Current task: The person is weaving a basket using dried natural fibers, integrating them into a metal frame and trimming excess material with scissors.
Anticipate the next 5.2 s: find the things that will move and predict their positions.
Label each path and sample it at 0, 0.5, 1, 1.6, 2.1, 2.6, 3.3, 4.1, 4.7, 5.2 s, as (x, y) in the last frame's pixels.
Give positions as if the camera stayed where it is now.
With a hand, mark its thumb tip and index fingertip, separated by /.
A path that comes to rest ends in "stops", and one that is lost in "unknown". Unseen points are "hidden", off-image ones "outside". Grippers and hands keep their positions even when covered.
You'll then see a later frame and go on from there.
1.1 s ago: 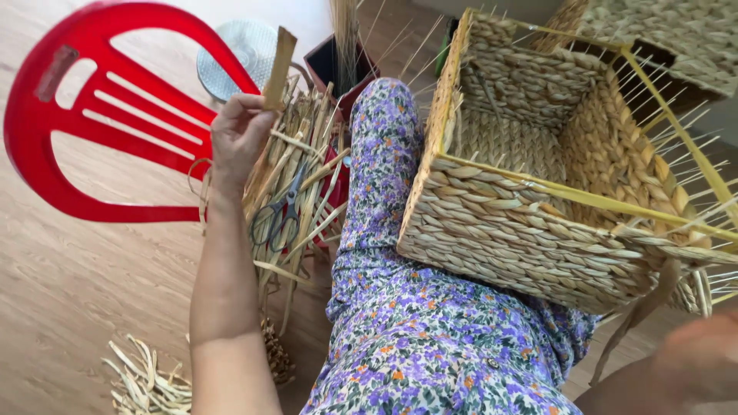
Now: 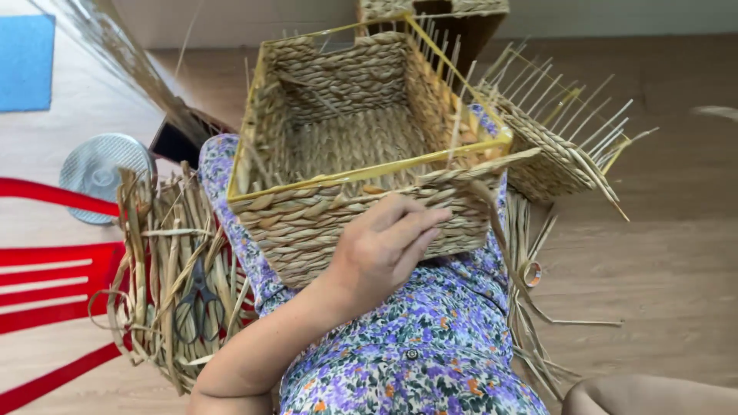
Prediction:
rectangular woven basket with yellow frame: (357, 156) (358, 168) (354, 171) (349, 169) (358, 169) (353, 167) (356, 167) (369, 173) (360, 166) (362, 168)
long dried fiber strand: (511, 267) (511, 267) (511, 267) (517, 301) (623, 129) (601, 234) (506, 232) (535, 216) (560, 148) (540, 129)
short dried fiber strand: hidden (515, 181) (486, 188) (522, 193) (517, 214) (511, 221) (515, 216) (513, 204) (521, 217) (476, 211)
left hand: (435, 233)/(443, 215) (481, 200)/(498, 167) (462, 213)/(466, 209) (473, 198)/(475, 184) (498, 220)/(490, 209) (489, 212)/(484, 179) (480, 194)/(486, 168) (454, 194)/(469, 167) (491, 210)/(520, 133) (531, 191)/(520, 137)

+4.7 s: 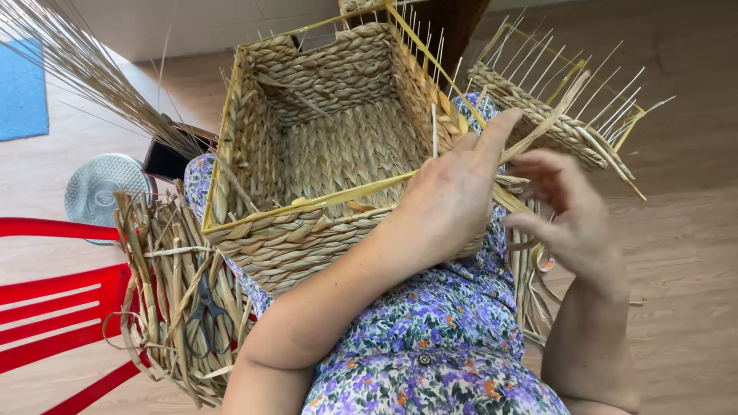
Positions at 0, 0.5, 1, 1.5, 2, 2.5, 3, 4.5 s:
rectangular woven basket with yellow frame: (344, 156) (346, 159) (330, 175) (428, 174) (401, 168) (396, 167) (366, 184) (356, 183)
long dried fiber strand: (544, 124) (509, 113) (429, 88) (387, 236) (333, 270) (323, 275) (299, 280) (323, 184)
short dried fiber strand: (510, 201) (458, 201) (399, 201) (332, 201) (365, 268) (357, 268) (329, 252) (303, 243)
left hand: (477, 195)/(502, 109) (518, 172)/(503, 113) (319, 130)/(297, 83) (236, 166)/(230, 132) (236, 200)/(237, 176) (237, 198)/(232, 186) (242, 191)/(240, 180) (254, 183)/(253, 169)
right hand: (505, 216)/(524, 157) (500, 154)/(494, 144) (502, 140)/(510, 117) (583, 144)/(585, 126) (536, 187)/(559, 170) (537, 189)/(557, 165) (306, 184)/(287, 174) (408, 175)/(395, 165)

